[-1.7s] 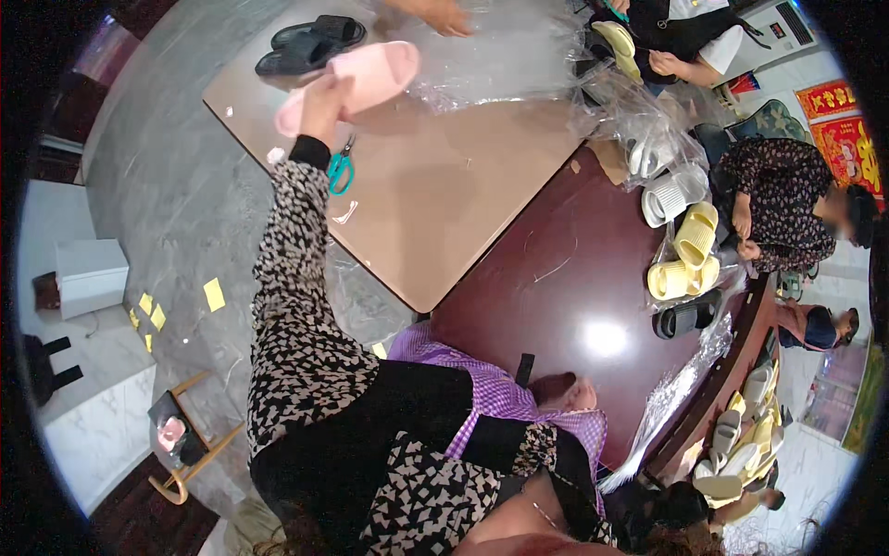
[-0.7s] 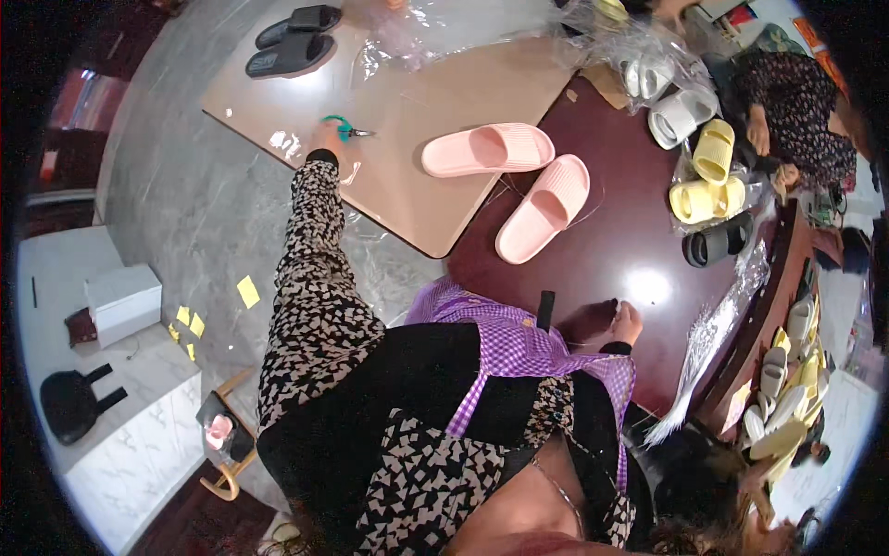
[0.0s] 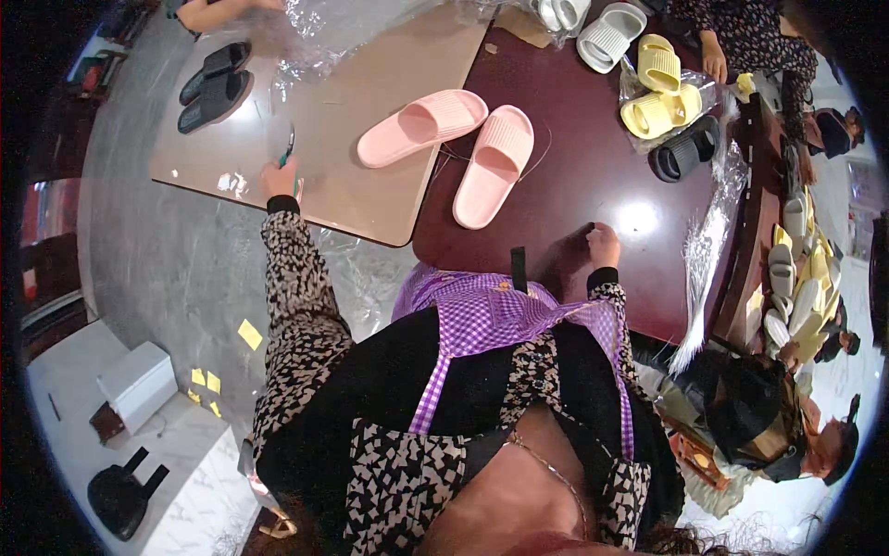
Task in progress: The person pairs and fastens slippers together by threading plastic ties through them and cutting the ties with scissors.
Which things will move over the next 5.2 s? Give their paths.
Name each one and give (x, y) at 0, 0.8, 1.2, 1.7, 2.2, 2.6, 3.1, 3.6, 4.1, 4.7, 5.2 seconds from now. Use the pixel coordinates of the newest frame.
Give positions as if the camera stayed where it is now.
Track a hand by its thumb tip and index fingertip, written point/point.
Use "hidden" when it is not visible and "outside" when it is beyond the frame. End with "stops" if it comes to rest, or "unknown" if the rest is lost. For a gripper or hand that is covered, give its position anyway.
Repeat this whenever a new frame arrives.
pink slipper: (422, 126) (422, 126) (422, 126) (422, 126) (422, 126) (422, 126) (422, 126) (422, 126) (422, 126) (422, 126) (534, 142)
teal-handled scissors: (288, 156) (485, 206) (495, 207) (490, 211) (490, 203) (491, 217) (479, 202) (478, 209) (452, 228) (408, 103) (506, 118)
black slipper: (217, 101) (217, 101) (217, 101) (217, 101) (217, 101) (217, 101) (217, 101) (217, 101) (208, 103) (264, 86) (411, 140)
black slipper: (215, 69) (215, 69) (215, 69) (215, 69) (215, 69) (215, 69) (215, 69) (215, 69) (215, 69) (235, 66) (370, 98)
left hand: (300, 160)/(285, 164) (475, 186)/(487, 190) (455, 162)/(457, 168) (453, 150)/(454, 155) (455, 153)/(457, 160) (446, 154)/(448, 158) (447, 157)/(449, 162) (343, 160)/(345, 165) (226, 114)/(216, 117) (282, 93)/(275, 98) (448, 150)/(437, 153)
right hand: (595, 231)/(601, 221) (481, 224)/(494, 190) (484, 223)/(491, 196) (483, 213)/(475, 209) (483, 197)/(475, 203) (476, 215)/(471, 217) (466, 203)/(464, 211) (467, 218)/(462, 210) (454, 239)/(451, 226) (416, 122)/(418, 104) (508, 135)/(508, 113)

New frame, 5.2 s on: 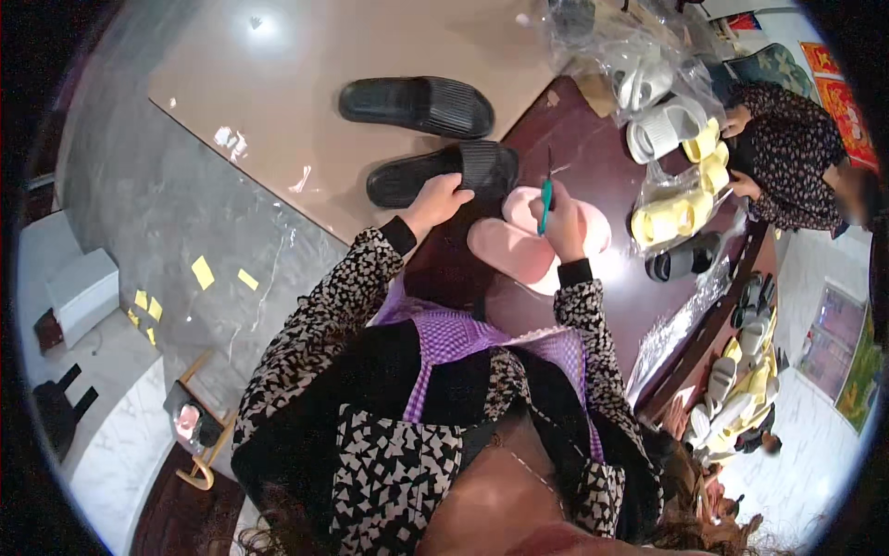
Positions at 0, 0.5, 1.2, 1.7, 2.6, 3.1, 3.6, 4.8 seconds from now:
pink slipper: (558, 220) (583, 233) stops
teal-handled scissors: (546, 195) (496, 188) (453, 176) (459, 174) (473, 196) (478, 196) (480, 201) (488, 173)
black slipper: (443, 174) (445, 207) (448, 209) (456, 202) stops
black slipper: (417, 106) (443, 124) stops
left hand: (471, 190)/(459, 185) (480, 224)/(468, 220) (482, 227)/(473, 222) (459, 185)/(459, 177) (450, 183)/(460, 186) (441, 181)/(452, 183) (439, 177)/(450, 178) (384, 175)/(400, 170)
right hand: (536, 202)/(545, 179) (502, 188)/(503, 166) (462, 172)/(463, 161) (459, 171)/(454, 151) (476, 197)/(471, 169) (479, 199)/(474, 171) (477, 205)/(477, 174) (476, 174)/(491, 145)

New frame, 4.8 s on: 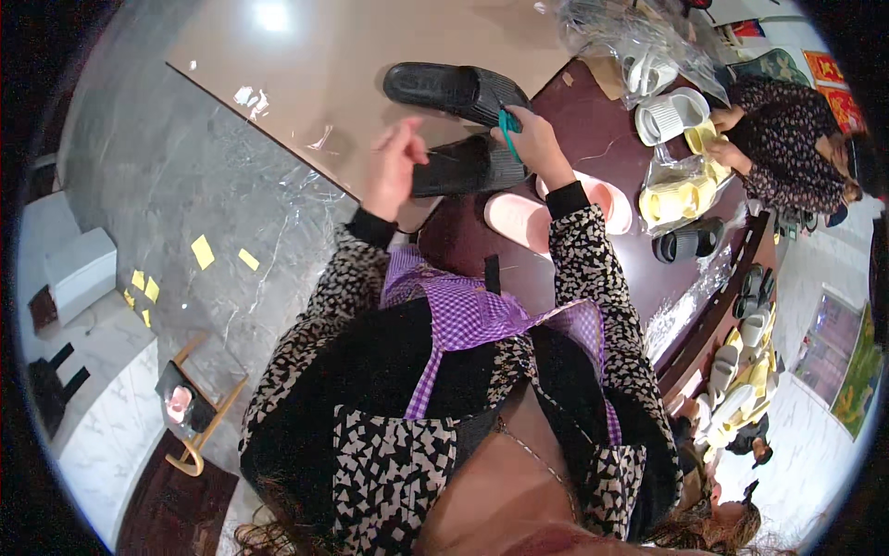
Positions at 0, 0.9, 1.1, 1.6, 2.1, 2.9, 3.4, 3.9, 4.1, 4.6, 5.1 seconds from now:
pink slipper: (521, 222) (521, 222) (521, 222) (521, 222) (542, 226) (572, 241) (566, 240) (564, 252) (560, 259) (581, 283) (581, 283)
pink slipper: (594, 200) (594, 200) (594, 200) (594, 200) (594, 200) (594, 200) (598, 196) (574, 208) (562, 216) (568, 241) (568, 241)
teal-handled scissors: (507, 126) (372, 113) (362, 108) (326, 66) (322, 76) stops
thin clear plastic tie: hidden hidden hidden hidden hidden hidden hidden (675, 327) (674, 329) (685, 334) (638, 307)
left hand: (406, 126)/(420, 123) (376, 106)/(388, 114) (359, 99)/(366, 101) (363, 72)/(351, 59) (522, 240)/(521, 228) (553, 245)/(560, 219) (573, 211)/(586, 192) (556, 228)/(564, 213) (549, 242)/(556, 224) (619, 337)/(626, 336) (565, 308)/(567, 304)
right hand: (494, 132)/(508, 108) (377, 115)/(371, 111) (381, 131)/(377, 118) (554, 273)/(554, 266) (587, 225)/(585, 230) (637, 340)/(634, 333) (689, 419)/(694, 408) (671, 343)/(670, 330) (672, 343)/(671, 330) (685, 349)/(684, 336) (645, 320)/(641, 309)

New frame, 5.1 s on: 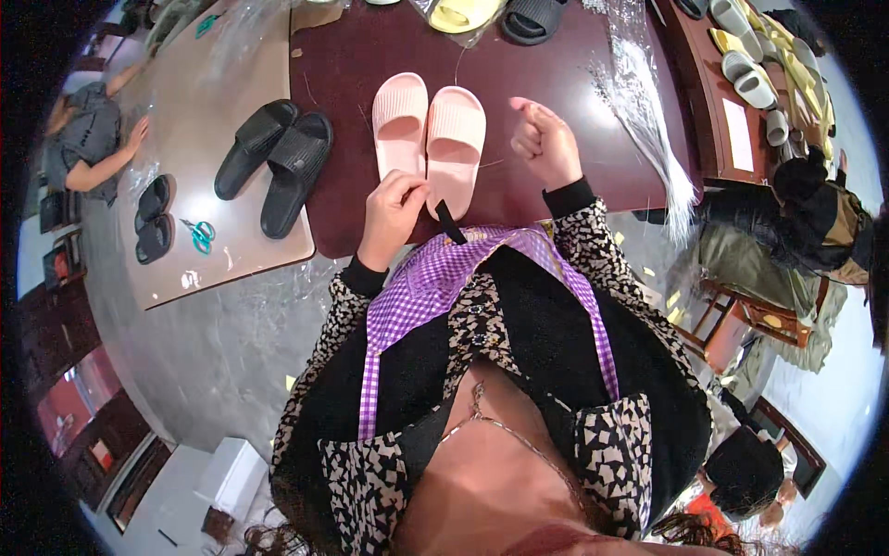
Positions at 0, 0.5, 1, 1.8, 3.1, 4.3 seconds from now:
pink slipper: (454, 150) (454, 150) (454, 152) (462, 125) (599, 127) (602, 116)
pink slipper: (400, 131) (400, 131) (400, 131) (389, 137) (577, 128) (567, 141)
thin clear plastic tie: (508, 104) (514, 135) (425, 145) hidden hidden hidden
left hand: (425, 188)/(425, 183) (415, 201)/(413, 196) (335, 289)/(331, 288) (378, 155)/(365, 148) (470, 150)/(461, 135) (457, 128)/(445, 125)
right hand: (535, 105)/(517, 102) (528, 124)/(518, 118) (435, 161)/(430, 140) (429, 122)/(436, 113) (606, 122)/(599, 122) (596, 132)/(597, 110)

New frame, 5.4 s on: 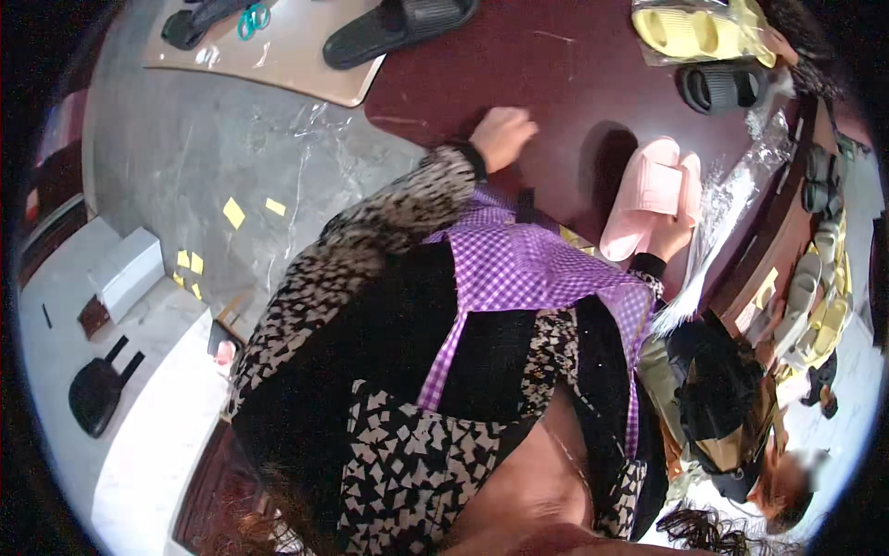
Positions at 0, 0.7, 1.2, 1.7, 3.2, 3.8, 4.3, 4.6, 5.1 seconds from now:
pink slipper: (686, 195) (631, 154) (649, 158) (630, 157) (597, 167) stops
pink slipper: (642, 196) (578, 131) (610, 133) (610, 133) (588, 121) (583, 117) (590, 115) (585, 146) (585, 146)
thin clear plastic tie: hidden hidden (608, 158) (564, 198) (663, 128) (618, 71) (620, 63) (619, 81) (646, 100)
left hand: (519, 137)/(523, 134) (364, 87)/(368, 90) (587, 138)/(592, 145) (541, 167)/(546, 175) (585, 127)/(587, 133) (583, 127)/(587, 132) (584, 127)/(589, 131) (594, 105)/(599, 98) (623, 106)/(627, 106)
right hand: (670, 208)/(678, 199) (602, 132)/(609, 131) (616, 171)/(600, 160) (599, 204)/(589, 203) (667, 144)/(664, 145) (634, 84)/(632, 82) (616, 76)/(615, 79) (624, 95)/(621, 95) (650, 112)/(648, 110)

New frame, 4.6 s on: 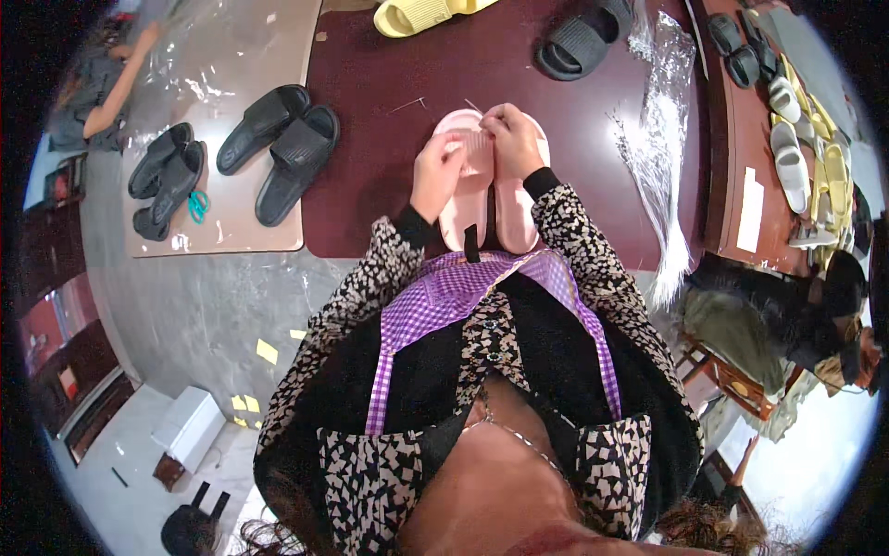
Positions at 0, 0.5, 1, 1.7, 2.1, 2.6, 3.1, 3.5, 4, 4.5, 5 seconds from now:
pink slipper: (518, 188) (518, 188) (518, 188) (518, 188) (518, 188) (518, 188) (518, 188) (518, 188) (518, 188) (513, 183) (536, 172)
thin clear plastic tie: (474, 111) (497, 116) (489, 139) (494, 139) (502, 143) (506, 148) (505, 148) (502, 149) (503, 155) (494, 147) hidden
left hand: (462, 150)/(465, 139) (480, 136)/(486, 133) (476, 138)/(481, 140) (488, 143)/(501, 140) (488, 144)/(498, 143) (490, 139)/(498, 142) (489, 144)/(497, 146) (490, 145)/(497, 145) (494, 152)/(501, 150) (483, 141)/(490, 134) (352, 130)/(343, 114)
right hand: (487, 120)/(486, 120) (507, 123)/(503, 123) (504, 148)/(498, 145) (501, 148)/(501, 146) (507, 147)/(506, 146) (511, 152)/(513, 154) (511, 155)/(514, 156) (508, 155)/(508, 157) (509, 159)/(511, 160) (522, 159)/(522, 156) (500, 185)/(513, 185)

